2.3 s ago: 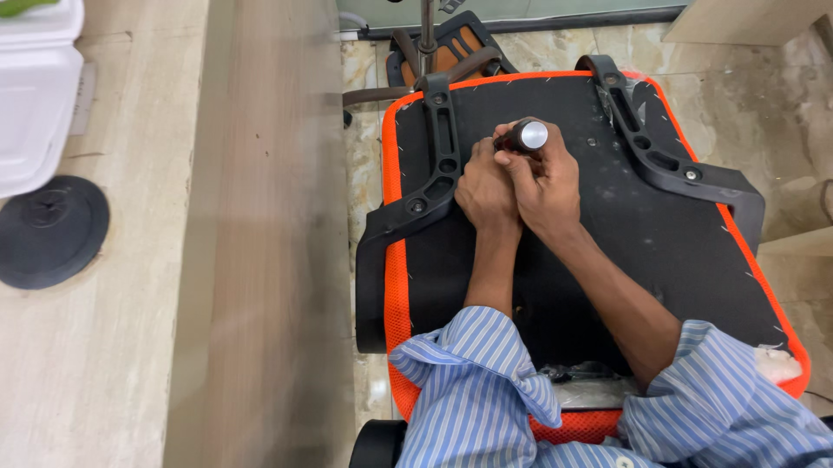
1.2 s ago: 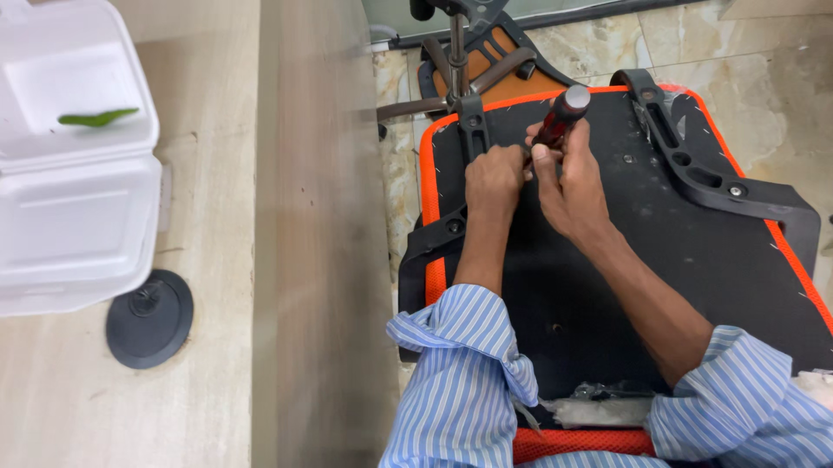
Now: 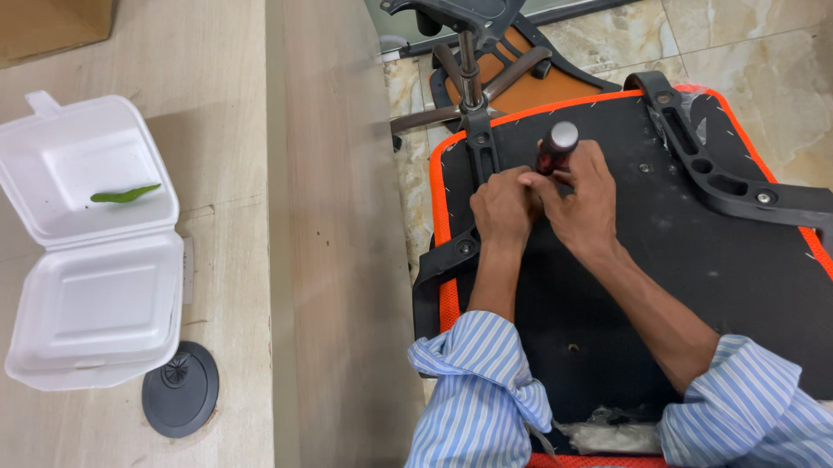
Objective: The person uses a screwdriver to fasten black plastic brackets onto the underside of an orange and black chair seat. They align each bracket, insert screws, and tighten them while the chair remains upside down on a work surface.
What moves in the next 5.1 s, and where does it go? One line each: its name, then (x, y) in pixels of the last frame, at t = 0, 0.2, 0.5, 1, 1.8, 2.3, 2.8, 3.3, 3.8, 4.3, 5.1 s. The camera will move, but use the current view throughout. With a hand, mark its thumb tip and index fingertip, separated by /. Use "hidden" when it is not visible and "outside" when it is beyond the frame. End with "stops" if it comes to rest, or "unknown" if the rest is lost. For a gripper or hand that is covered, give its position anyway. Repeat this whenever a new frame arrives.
red and black screwdriver: (549, 160) (553, 145) (552, 161) (561, 144) (564, 139) (544, 151) (547, 164) (544, 157) (546, 145) (553, 127) (547, 153)
right hand: (523, 178)/(545, 149) (541, 165)/(548, 134) (526, 170)/(547, 150) (547, 166)/(566, 137) (545, 146)/(585, 93) (528, 174)/(566, 128) (521, 175)/(567, 131) (524, 167)/(563, 122) (529, 155)/(560, 106) (535, 137)/(572, 79) (536, 165)/(561, 119)

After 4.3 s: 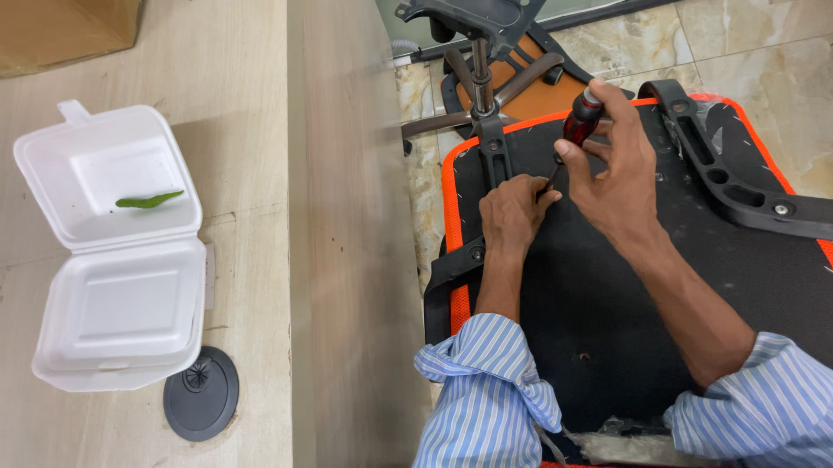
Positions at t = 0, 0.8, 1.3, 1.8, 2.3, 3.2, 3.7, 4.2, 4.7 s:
red and black screwdriver: (575, 133) (568, 159) (578, 146) (577, 152) (587, 148) (602, 149) (583, 153) (573, 160) (587, 153)
right hand: (557, 142)/(596, 85) (556, 171)/(584, 125) (561, 158)/(596, 102) (550, 165)/(592, 106) (562, 151)/(611, 107) (567, 156)/(622, 116) (568, 170)/(605, 128) (558, 170)/(598, 118) (566, 160)/(611, 119)

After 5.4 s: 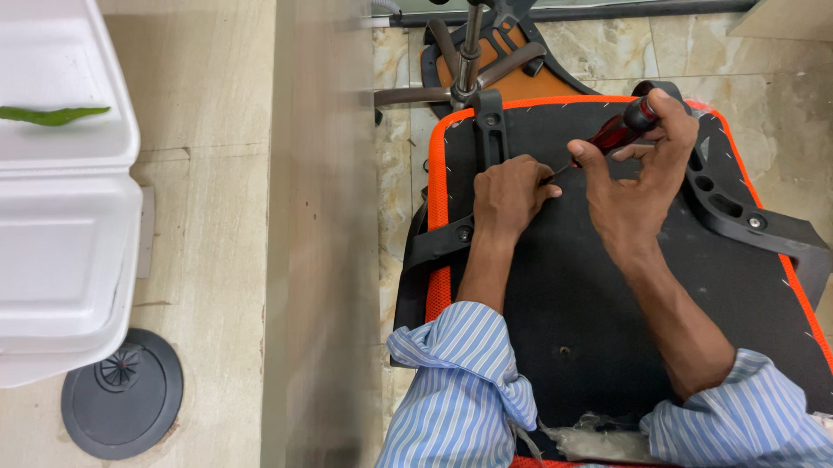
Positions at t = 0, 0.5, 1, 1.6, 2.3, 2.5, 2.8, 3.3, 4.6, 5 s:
red and black screwdriver: (605, 139) (592, 138) (587, 127) (584, 141) (601, 130) (598, 134) (604, 134) (609, 131) (590, 127) (586, 129)
right hand: (576, 145)/(656, 101) (566, 139)/(626, 99) (569, 139)/(619, 86) (551, 148)/(622, 107) (583, 139)/(654, 94) (577, 138)/(640, 94) (579, 140)/(653, 97) (586, 137)/(656, 91) (583, 132)/(647, 85) (569, 135)/(631, 92)

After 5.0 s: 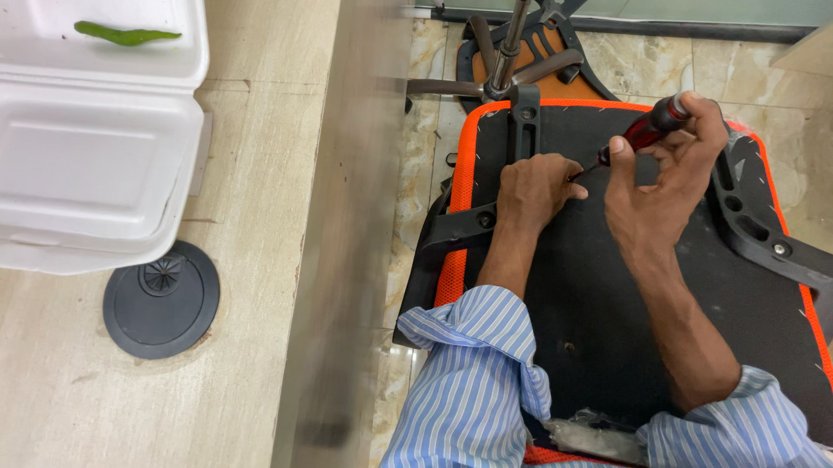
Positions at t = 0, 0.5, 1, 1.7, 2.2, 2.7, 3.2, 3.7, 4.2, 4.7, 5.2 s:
red and black screwdriver: (633, 138) (637, 136) (615, 125) (595, 114) (592, 117) (600, 117) (601, 122) (601, 129) (627, 123) (636, 119) (629, 124)
left hand: (585, 190)/(578, 169) (584, 189)/(576, 166) (578, 175)/(573, 157) (571, 163)/(566, 159) (572, 163)/(564, 165) (573, 164)/(562, 171) (574, 164)/(567, 162) (573, 171)/(573, 153) (578, 172)/(574, 156) stops
right hand: (612, 142)/(687, 105) (619, 138)/(692, 103) (586, 132)/(660, 80) (565, 123)/(621, 73) (564, 123)/(616, 77) (584, 126)/(627, 79) (577, 123)/(630, 80) (566, 126)/(631, 82) (605, 125)/(670, 81) (615, 128)/(690, 76) (617, 139)/(691, 85)

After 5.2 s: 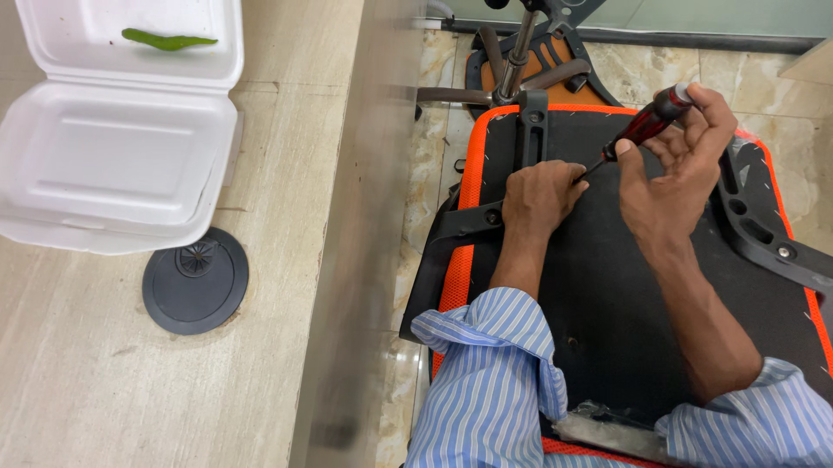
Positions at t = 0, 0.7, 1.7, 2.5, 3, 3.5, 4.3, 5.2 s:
red and black screwdriver: (633, 134) (650, 146) (640, 144) (638, 148) (639, 138) (651, 148) (660, 184) (663, 176)
left hand: (588, 184)/(583, 172) (588, 184)/(579, 181) (594, 178)/(581, 179) (599, 182)/(586, 180) (598, 181)/(586, 177) (608, 188)/(576, 181) (593, 185)/(568, 190) (585, 193)/(576, 181)
right hand: (621, 148)/(692, 98) (643, 147)/(716, 119) (631, 154)/(685, 117) (621, 163)/(664, 125) (622, 156)/(672, 115) (631, 159)/(695, 116) (655, 194)/(709, 177) (678, 180)/(725, 154)

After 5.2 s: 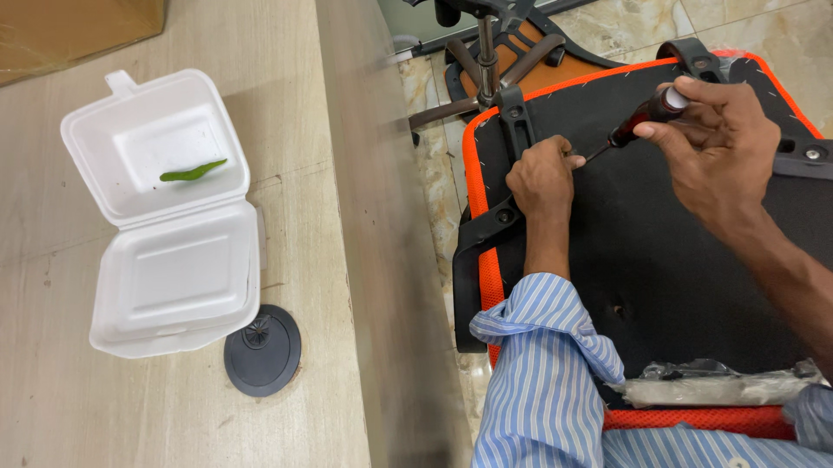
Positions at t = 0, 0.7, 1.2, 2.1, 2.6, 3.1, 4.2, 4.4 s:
red and black screwdriver: (633, 125) (632, 116) (627, 113) (598, 111) (602, 108) (613, 95) (595, 97) (604, 101)
right hand: (650, 122)/(683, 85) (651, 107)/(696, 71) (645, 107)/(682, 76) (591, 127)/(618, 65) (592, 121)/(623, 66) (608, 101)/(660, 31) (598, 96)/(628, 47) (576, 118)/(620, 61)

